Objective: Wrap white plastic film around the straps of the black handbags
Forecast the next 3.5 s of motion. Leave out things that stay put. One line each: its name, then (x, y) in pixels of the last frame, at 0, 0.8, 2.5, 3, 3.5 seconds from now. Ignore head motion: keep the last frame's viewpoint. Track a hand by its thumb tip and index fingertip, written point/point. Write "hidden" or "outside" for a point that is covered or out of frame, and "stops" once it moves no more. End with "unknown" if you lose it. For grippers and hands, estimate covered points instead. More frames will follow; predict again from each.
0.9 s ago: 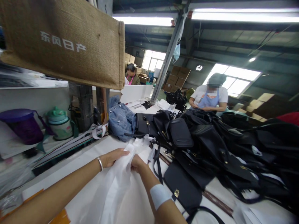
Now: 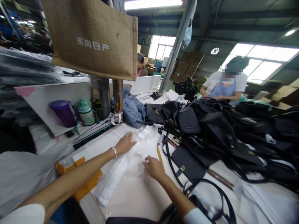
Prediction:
bundle of white plastic film strips: (124, 163) (130, 187) stops
left hand: (135, 142)/(134, 135) (129, 169)/(126, 175) unknown
right hand: (143, 162)/(143, 159) (142, 209)/(136, 202) unknown

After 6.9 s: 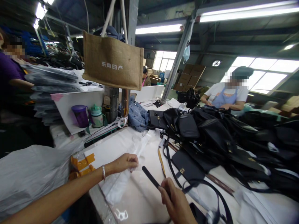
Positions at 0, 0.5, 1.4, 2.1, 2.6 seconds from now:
clear plastic strap sleeve: (135, 168) (135, 169) (140, 177) (153, 171) (164, 173)
black handbag with gold zipper and long straps: (199, 216) (200, 217) (200, 221) outside outside
left hand: (139, 166)/(137, 167) (139, 168)/(138, 168) (143, 176)/(143, 177) (156, 166)/(156, 169) (165, 166)/(166, 169)
right hand: (161, 188)/(162, 191) (160, 190)/(162, 194) (156, 184)/(155, 179) (164, 184)/(161, 187) (172, 182)/(169, 174)

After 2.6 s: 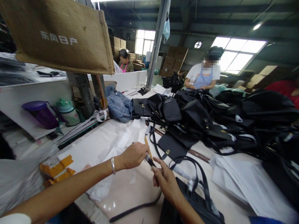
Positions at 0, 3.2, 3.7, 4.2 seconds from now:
bundle of white plastic film strips: (117, 156) (122, 154) (122, 156) (127, 144)
clear plastic strap sleeve: (148, 159) hidden hidden (136, 157)
left hand: (148, 153)/(149, 155) (135, 136)/(137, 130) (134, 136)/(137, 130) (133, 123)/(132, 126)

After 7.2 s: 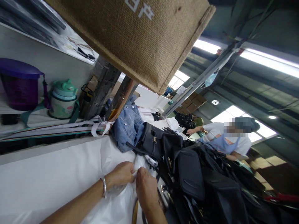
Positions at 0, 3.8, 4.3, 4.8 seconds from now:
bundle of white plastic film strips: (122, 196) (146, 197) (147, 194) (145, 194)
left hand: (130, 180)/(131, 178) (147, 203)/(150, 206) (155, 197)/(157, 174) unknown
right hand: (142, 174)/(139, 176) (163, 176)/(162, 180) (163, 175)/(161, 177) (158, 173)/(158, 176)

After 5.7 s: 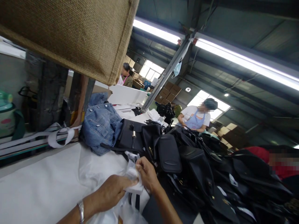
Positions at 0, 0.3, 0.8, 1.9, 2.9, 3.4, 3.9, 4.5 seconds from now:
bundle of white plastic film strips: (131, 187) (134, 193) (119, 184) (117, 184) (120, 170) (118, 180) (115, 191) outside
black flap handbag with gold clasp: (132, 136) (132, 136) (132, 136) (132, 136) (138, 131) (135, 132) (132, 138) (134, 146)
left hand: (129, 189)/(137, 190) (130, 190)/(129, 200) (129, 174)/(134, 166) (122, 164)/(119, 162) (121, 167)/(119, 162) unknown
right hand: (139, 165)/(138, 167) (136, 159)/(134, 164) (141, 160)/(140, 164) (113, 166)/(114, 166) (142, 144)/(143, 140) (143, 147)/(143, 141) (129, 158)/(133, 145) outside

